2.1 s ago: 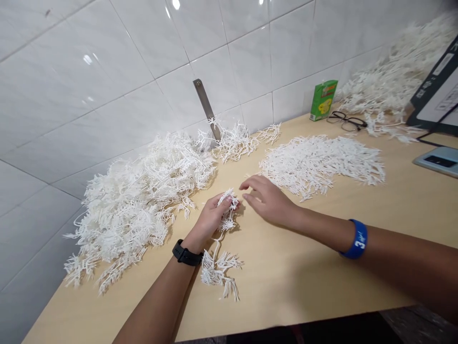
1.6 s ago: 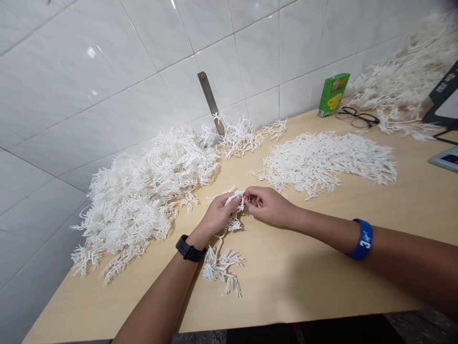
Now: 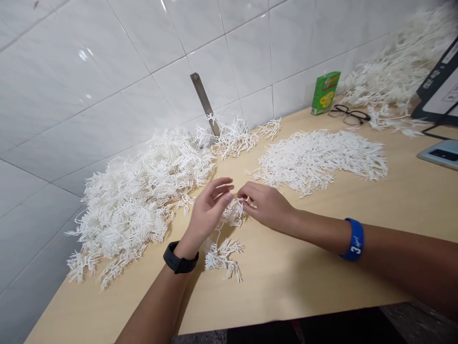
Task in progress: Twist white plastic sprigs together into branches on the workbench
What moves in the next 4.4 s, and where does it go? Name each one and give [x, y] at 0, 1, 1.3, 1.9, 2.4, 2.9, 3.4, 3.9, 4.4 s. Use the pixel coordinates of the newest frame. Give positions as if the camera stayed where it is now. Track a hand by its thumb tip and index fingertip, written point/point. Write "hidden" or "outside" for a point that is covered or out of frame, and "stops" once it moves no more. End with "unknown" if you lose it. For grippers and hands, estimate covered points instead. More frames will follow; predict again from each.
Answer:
white plastic branch with sprigs: [228, 234] [227, 239] [228, 240] [228, 241] [227, 242] [229, 242] [229, 241] [228, 243] [228, 245]
left hand: [232, 195]/[231, 181] [237, 203]/[238, 200] [235, 203]/[237, 201] [236, 200]/[238, 201] [237, 199]/[234, 192] [244, 208]/[241, 185] [245, 205]/[240, 193] [236, 201]/[237, 199] [236, 198]/[235, 200]
right hand: [244, 201]/[240, 202] [244, 199]/[244, 202] [243, 200]/[243, 204] [240, 197]/[242, 206] [254, 181]/[246, 175] [242, 202]/[229, 203] [242, 199]/[238, 202] [241, 199]/[242, 202] [245, 193]/[245, 195]

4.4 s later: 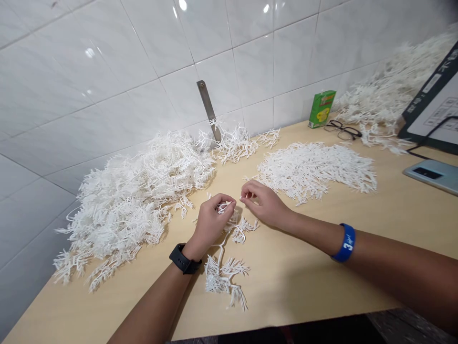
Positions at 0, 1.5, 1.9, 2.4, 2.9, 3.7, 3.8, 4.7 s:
white plastic branch with sprigs: [225, 248] [229, 246] [230, 242] [232, 243] [234, 242] [229, 250] stops
left hand: [235, 203]/[234, 204] [245, 216]/[240, 191] [242, 210]/[236, 197] [229, 196]/[235, 195] [235, 199]/[242, 196] [237, 204]/[236, 204] stops
right hand: [243, 198]/[244, 200] [238, 207]/[235, 206] [240, 198]/[242, 200] [238, 198]/[238, 200] [237, 201]/[237, 205] [241, 202]/[237, 202] stops

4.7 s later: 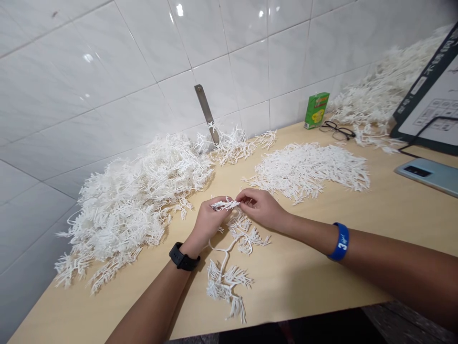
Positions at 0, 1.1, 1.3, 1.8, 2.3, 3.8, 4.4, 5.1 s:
left hand: [235, 206]/[234, 206] [213, 191]/[226, 185] [226, 194]/[230, 193] [234, 203]/[237, 209] [238, 207]/[235, 210] [239, 210]/[238, 214] [230, 199]/[233, 198] [237, 205]/[233, 211]
right hand: [241, 205]/[236, 205] [244, 207]/[244, 209] [241, 209]/[240, 211] [241, 209]/[243, 212] [241, 208]/[241, 210] [242, 212]/[243, 214] [237, 208]/[233, 208] [237, 204]/[237, 206]

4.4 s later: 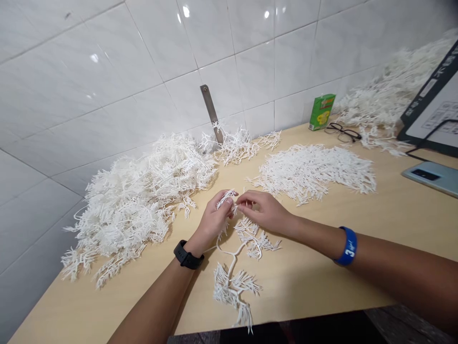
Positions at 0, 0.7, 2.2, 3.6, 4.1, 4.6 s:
left hand: [235, 198]/[237, 198] [241, 205]/[237, 210] [238, 201]/[237, 203] [239, 200]/[237, 197] [242, 204]/[247, 201] [240, 204]/[240, 205]
right hand: [241, 207]/[237, 208] [241, 203]/[241, 206] [242, 209]/[236, 210] [254, 189]/[249, 185] [244, 199]/[243, 201] [244, 200]/[244, 204]

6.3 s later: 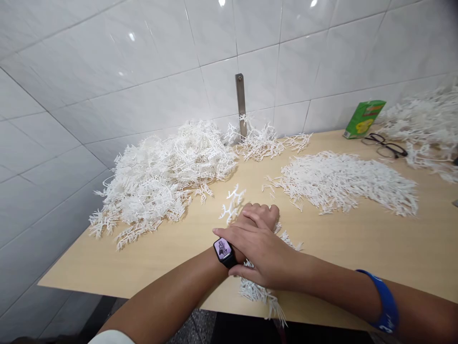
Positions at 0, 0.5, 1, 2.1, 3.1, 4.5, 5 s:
white plastic branch with sprigs: [263, 266] [268, 266] [264, 254] [258, 244] stops
left hand: [273, 230]/[277, 218] [277, 221]/[280, 221] [268, 207]/[263, 190] [266, 197]/[262, 203] [263, 195]/[264, 190] [261, 195]/[258, 205] [259, 192]/[255, 206]
right hand: [228, 273]/[212, 234] [230, 263]/[219, 257] [242, 231]/[237, 218] [280, 182]/[270, 178] [261, 196]/[259, 195] [258, 198]/[259, 202] [261, 192]/[268, 204]

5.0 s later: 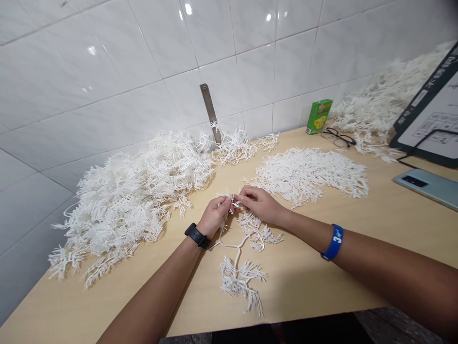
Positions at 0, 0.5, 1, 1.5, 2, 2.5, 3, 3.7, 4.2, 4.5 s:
white plastic branch with sprigs: [239, 247] [238, 245] [234, 242] [234, 245] [237, 252] [233, 240] [231, 250] [230, 249] [232, 255] [231, 250]
left hand: [234, 197]/[233, 211] [236, 198]/[239, 204] [222, 188]/[226, 198] [242, 212]/[243, 218] [242, 209]/[247, 217] [217, 189]/[219, 201] [213, 197]/[202, 211] [240, 205]/[236, 219] [249, 215]/[245, 229] [239, 201]/[240, 214]
right hand: [235, 197]/[244, 207] [234, 204]/[241, 214] [243, 191]/[245, 203] [232, 208]/[244, 214] [244, 186]/[252, 204] [254, 182]/[245, 176] unknown

